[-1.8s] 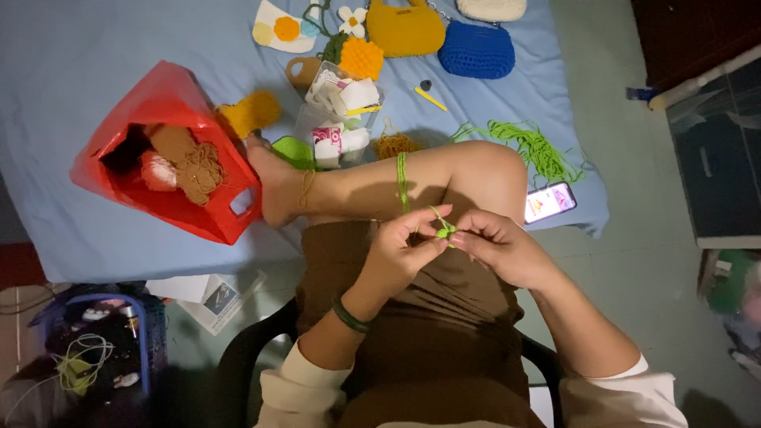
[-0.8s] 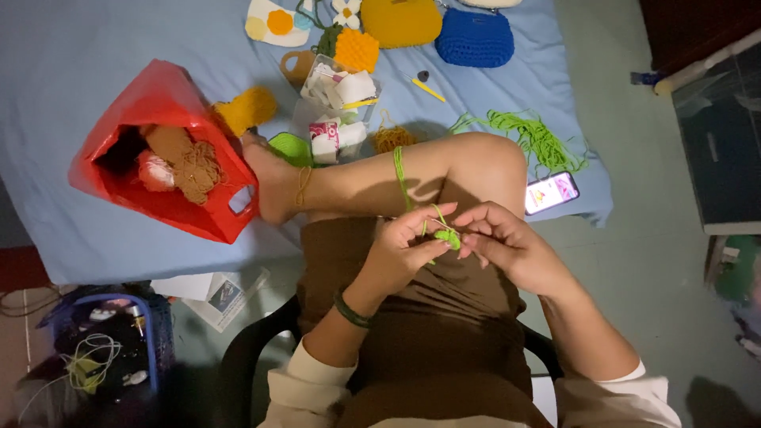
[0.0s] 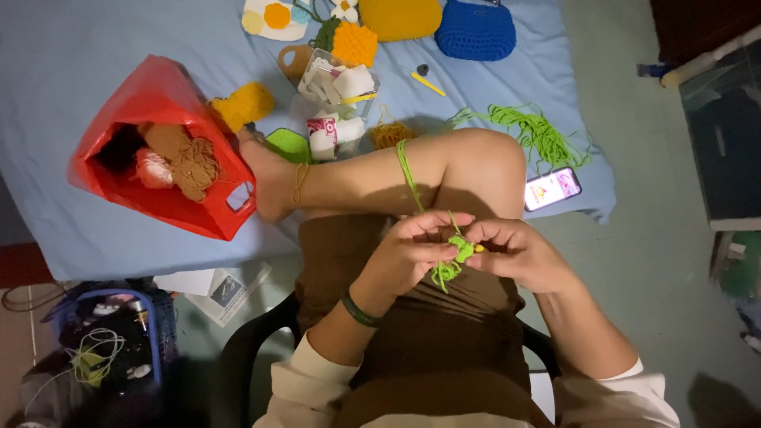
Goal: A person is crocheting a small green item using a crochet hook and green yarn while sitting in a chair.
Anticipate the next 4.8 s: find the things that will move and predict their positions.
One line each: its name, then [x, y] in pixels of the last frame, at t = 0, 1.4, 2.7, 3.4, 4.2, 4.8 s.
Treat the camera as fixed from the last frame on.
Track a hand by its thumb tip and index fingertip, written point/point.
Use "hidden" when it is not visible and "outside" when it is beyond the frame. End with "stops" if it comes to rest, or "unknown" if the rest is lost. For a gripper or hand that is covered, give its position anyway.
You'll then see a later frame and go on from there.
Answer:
small green crochet piece: [460, 248] [435, 239] [434, 249] [448, 249] [434, 252] [440, 253]
yellow-handled crochet hook: [478, 248] [462, 242] [467, 247] [467, 238] [460, 237] [465, 249]
left hand: [459, 251]/[466, 219] [445, 250]/[450, 211] [434, 243]/[441, 205] [450, 255]/[460, 217] [437, 250]/[442, 203] [438, 256]/[455, 216]
right hand: [465, 260]/[465, 258] [471, 246]/[454, 231] [485, 254]/[474, 245] [486, 253]/[466, 237] [474, 246]/[465, 238] [483, 260]/[463, 239]

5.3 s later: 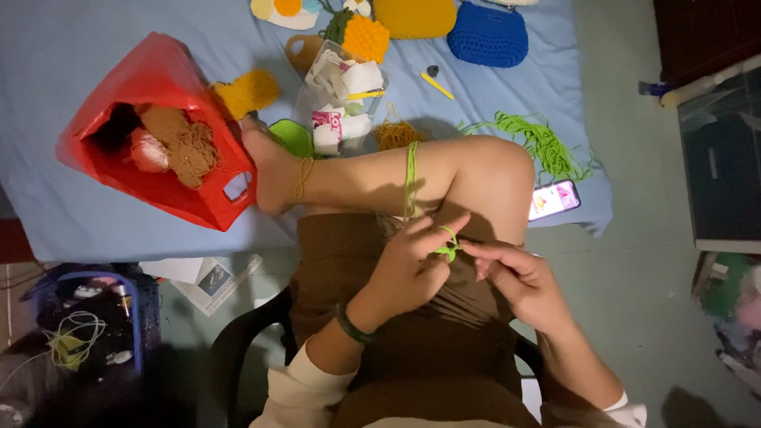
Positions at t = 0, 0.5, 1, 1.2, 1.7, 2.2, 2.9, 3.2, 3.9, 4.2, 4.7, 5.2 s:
small green crochet piece: [446, 252] [456, 245] [462, 257] [457, 256] [448, 257] [443, 234] [440, 227] [442, 232] [447, 240] [447, 235] [443, 238] [580, 187]
yellow-handled crochet hook: [471, 256] [477, 258] [478, 250] [477, 251] [471, 252] [482, 243] [472, 238] [470, 238] [474, 241] [469, 233] [464, 240] [599, 180]
loose bundle of green working yarn: [411, 176] [411, 176] [411, 176] [411, 176] [411, 176] [411, 176] [411, 176] [411, 176] [411, 176] [411, 176] [411, 176] [432, 218]
left hand: [441, 260]/[467, 217] [454, 250]/[448, 221] [459, 251]/[462, 241] [452, 253]/[458, 245] [438, 244]/[465, 237] [434, 238]/[451, 224] [441, 241]/[436, 200] [436, 239]/[451, 207] [456, 250]/[456, 231] [455, 247]/[451, 237] [444, 269]/[446, 211] [420, 234]/[435, 195]
right hand: [485, 265]/[469, 248] [479, 250]/[468, 221] [491, 259]/[477, 242] [491, 259]/[472, 246] [507, 254]/[470, 254] [493, 260]/[470, 244] [481, 245]/[462, 238] [508, 256]/[469, 236] [487, 252]/[467, 231] [486, 246]/[466, 221] [494, 254]/[461, 235] [608, 225]/[603, 187]

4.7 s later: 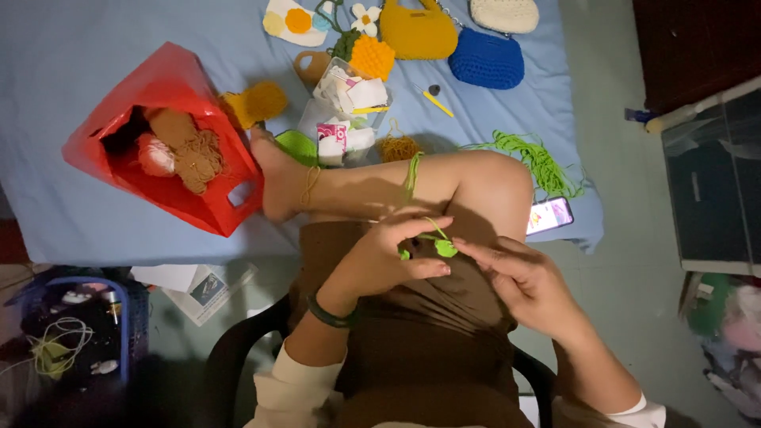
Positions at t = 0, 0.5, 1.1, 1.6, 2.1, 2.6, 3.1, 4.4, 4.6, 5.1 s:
small green crochet piece: [446, 248] [575, 202] [594, 200] [635, 222] [684, 199] [739, 174] outside [460, 252] stops
yellow-handled crochet hook: [466, 251] [592, 196] [608, 196] hidden hidden hidden hidden [487, 253] [483, 253] [478, 251]
loose bundle of green working yarn: [413, 178] [434, 229] [468, 209] [427, 191] [369, 146] [139, 98] [84, 156] [207, 77] stops
left hand: [448, 277]/[449, 222] [423, 244]/[437, 208] [427, 213]/[428, 195] [490, 219]/[491, 218] [351, 138]/[347, 137] [114, 39]/[110, 27] [181, 137]/[153, 94] [471, 269]/[468, 196] [472, 275]/[470, 203] [469, 253]/[500, 207]
right hand: [494, 265]/[463, 246] [601, 239]/[596, 203] [609, 232]/[611, 201] [645, 255]/[661, 223] [412, 217]/[409, 215] [250, 227]/[237, 168] [219, 267]/[199, 212] [496, 260]/[470, 242] [499, 260]/[474, 245] [491, 259]/[468, 243]

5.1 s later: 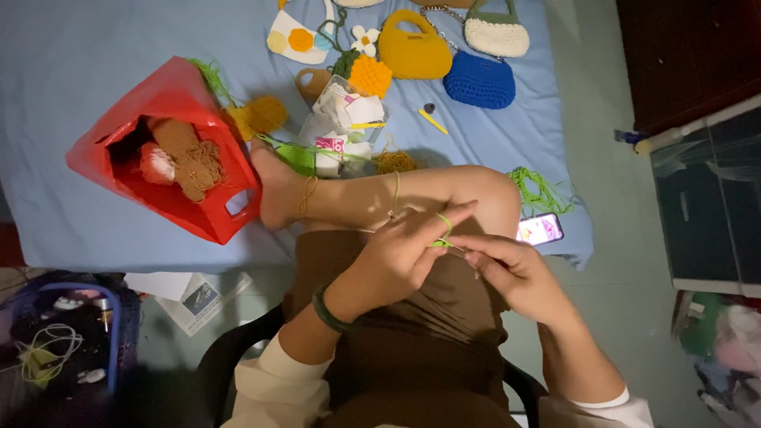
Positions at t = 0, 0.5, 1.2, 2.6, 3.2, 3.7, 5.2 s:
small green crochet piece: [440, 244] [451, 247] [445, 259] [454, 265] [471, 253] [452, 263] [455, 231]
yellow-handled crochet hook: [461, 248] [480, 248] [476, 254] [473, 252] [488, 248] [472, 259] [467, 239]
left hand: [450, 245]/[477, 200] [456, 255]/[442, 185] [451, 263]/[465, 199] [451, 267]/[472, 219] [462, 257]/[471, 228] [446, 260]/[462, 237] [453, 238]/[441, 197]
right hand: [474, 256]/[452, 241] [472, 253]/[474, 232] [491, 258]/[483, 252] [487, 265]/[468, 246] [489, 257]/[480, 233] [500, 266]/[474, 255] [475, 250]/[462, 243]

